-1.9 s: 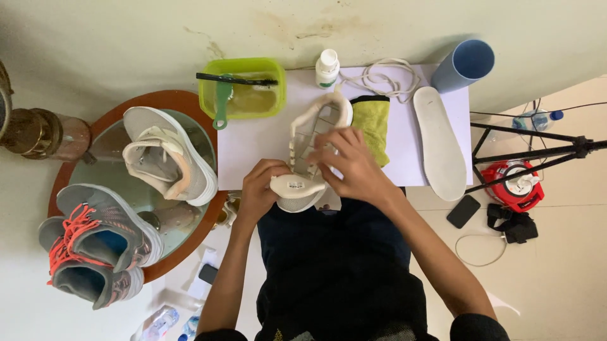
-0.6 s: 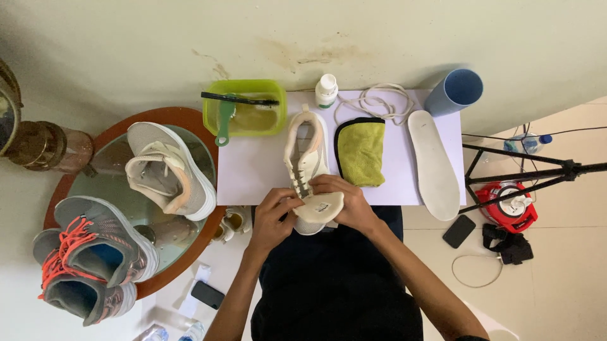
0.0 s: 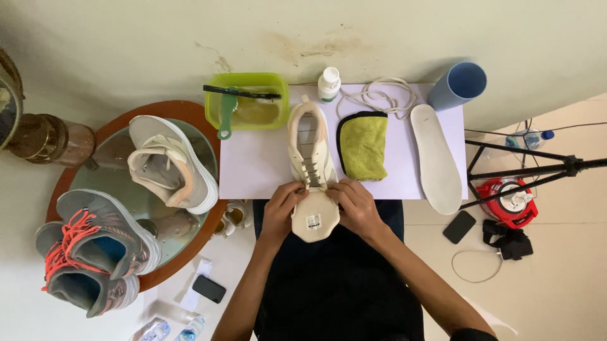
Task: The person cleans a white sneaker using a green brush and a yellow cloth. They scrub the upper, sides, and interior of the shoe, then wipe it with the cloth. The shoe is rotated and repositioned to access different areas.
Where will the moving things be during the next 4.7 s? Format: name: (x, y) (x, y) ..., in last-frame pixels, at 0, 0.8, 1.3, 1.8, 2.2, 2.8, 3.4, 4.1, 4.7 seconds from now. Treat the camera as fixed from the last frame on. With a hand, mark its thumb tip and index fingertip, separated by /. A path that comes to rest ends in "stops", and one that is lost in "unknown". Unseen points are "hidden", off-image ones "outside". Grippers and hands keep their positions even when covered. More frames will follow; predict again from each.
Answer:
green brush: (227, 111) (227, 111) (227, 111) (227, 111) (227, 108) (248, 107) (250, 122) (299, 138) (295, 157)
left hand: (305, 195)/(310, 191) (312, 201)/(309, 192) (307, 176)/(303, 176) (293, 155)/(289, 156) (237, 111)/(223, 103) (235, 117)/(240, 123) (251, 138)/(245, 113) (298, 156)/(297, 136) (295, 167)/(298, 154)
right hand: (321, 199)/(326, 193) (324, 198)/(326, 190) (322, 176)/(330, 157) (302, 152)/(310, 141) (302, 138)/(311, 146) (304, 135)/(308, 142) (306, 132)/(307, 140) (308, 130)/(308, 137) (308, 127)/(303, 135)

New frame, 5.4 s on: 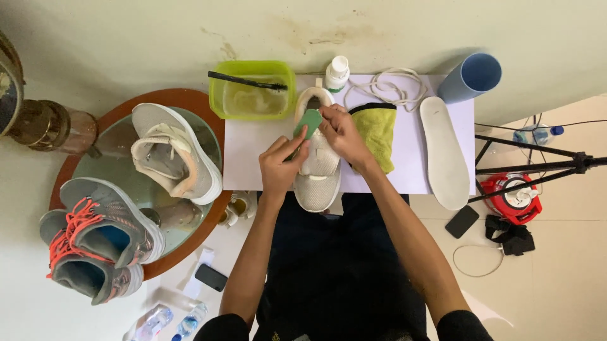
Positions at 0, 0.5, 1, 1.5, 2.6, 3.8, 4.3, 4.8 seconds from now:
green brush: (304, 130) (304, 144) (300, 167) (302, 180) (302, 168) (296, 165) (301, 138) (303, 132)
left hand: (306, 140)/(308, 130) (306, 153)/(308, 144) (303, 177)/(303, 171) (305, 189)/(307, 184) (309, 176)/(308, 171) (303, 174)/(299, 161) (307, 147)/(303, 131) (309, 140)/(302, 120)

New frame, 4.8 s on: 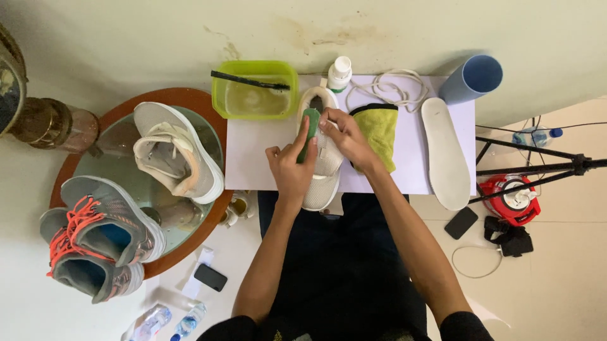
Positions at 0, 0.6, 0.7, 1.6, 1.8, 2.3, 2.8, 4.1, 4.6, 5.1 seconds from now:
green brush: (307, 132) (315, 131) (313, 148) (315, 155) (320, 124) (315, 134) (309, 165) (309, 154) (305, 178) (307, 164)
left hand: (313, 140)/(307, 120) (319, 139)/(317, 121) (318, 156)/(318, 139) (319, 164)/(322, 151) (323, 134)/(325, 118) (320, 144)/(320, 128) (313, 173)/(315, 160) (313, 162)/(316, 149) (309, 185)/(312, 172) (312, 172)/(317, 160)

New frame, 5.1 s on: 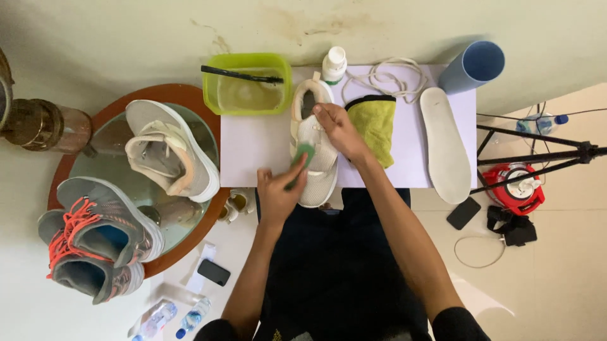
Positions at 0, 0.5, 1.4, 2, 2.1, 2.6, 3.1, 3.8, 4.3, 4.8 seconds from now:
green brush: (300, 162) (289, 95) (236, 98) (235, 103) stops
yellow cloth with black edge: (374, 128) (374, 128) (374, 128) (374, 128) (374, 128) (374, 128) (374, 128) (372, 126) (376, 119) (305, 141)
left hand: (305, 170)/(310, 157) (293, 108)/(298, 85) (236, 103)/(218, 92) (309, 174)/(293, 175) (311, 168)/(290, 173) (306, 159)/(294, 174) (305, 158)/(306, 148) (297, 129)/(302, 160) (304, 140)/(320, 143) (273, 120)/(305, 124)
right hand: (318, 106)/(319, 126) (317, 106)/(321, 128) (305, 178)/(320, 114) (305, 177)/(314, 134) (305, 177)/(309, 138) (305, 160)/(305, 150) (305, 159)/(303, 150) (353, 118)/(347, 110) (381, 137)/(386, 102) (304, 167)/(291, 149)

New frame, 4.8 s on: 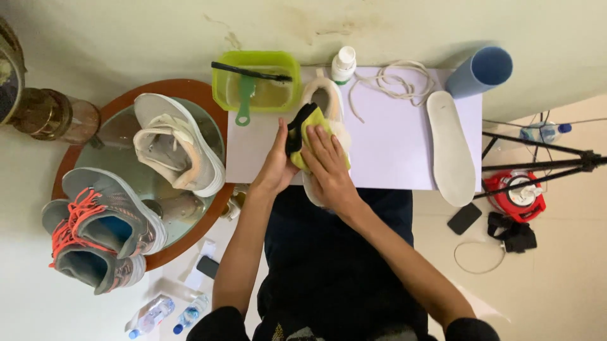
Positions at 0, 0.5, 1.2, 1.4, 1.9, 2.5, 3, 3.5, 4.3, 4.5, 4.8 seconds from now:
green brush: (245, 98) (245, 98) (245, 98) (245, 98) (246, 94) (261, 87) (251, 94) (285, 118) (304, 132) (317, 141) (324, 145)
yellow cloth with black edge: (313, 137) (316, 179) (378, 129) (389, 138) stops
left hand: (283, 115)/(313, 121) (305, 133)/(315, 139) (309, 127)/(319, 132) (304, 127)/(308, 122) (249, 100)/(238, 106) (247, 88)/(252, 78) (236, 98)/(231, 90) (275, 120)/(274, 116) (297, 126)/(290, 135) (310, 127)/(300, 146) (312, 129)/(307, 146)
right hand: (311, 162)/(299, 144) (315, 174)/(308, 185) (385, 137)/(381, 115) (346, 135)/(334, 124) (316, 140)/(309, 129) (319, 133)/(316, 126) (319, 133)/(316, 126) (313, 139)/(313, 127) (315, 145)/(316, 132) (320, 148)/(320, 138) (322, 149)/(322, 137)

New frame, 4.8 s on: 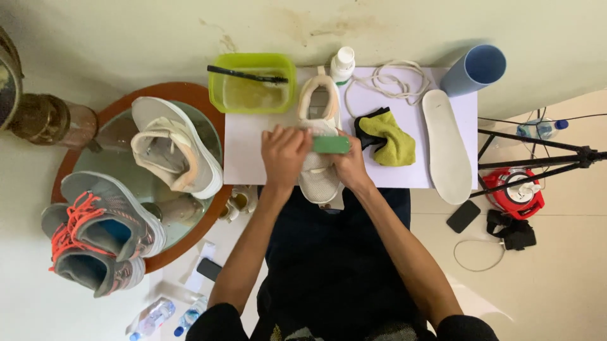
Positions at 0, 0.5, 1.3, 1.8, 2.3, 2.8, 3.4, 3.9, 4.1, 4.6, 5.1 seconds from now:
green brush: (322, 145) (305, 137) (297, 138) (293, 128) (291, 127) (313, 138) (315, 134) (298, 118) (298, 121) (290, 128) (300, 129)
left hand: (309, 129)/(305, 146) (294, 129)/(294, 144) (280, 125)/(278, 147) (275, 115)/(274, 137) (275, 110)/(270, 134) (305, 120)/(293, 138) (305, 115)/(296, 133) (281, 106)/(280, 123) (283, 110)/(281, 124) (273, 118)/(274, 136) (292, 116)/(282, 136)
right hand: (319, 149)/(319, 137) (317, 144)/(316, 133) (314, 143)/(317, 130) (314, 143)/(317, 129) (313, 141)/(315, 129) (314, 146)/(316, 133) (316, 144)/(316, 135) (311, 142)/(310, 126) (313, 142)/(313, 125) stops

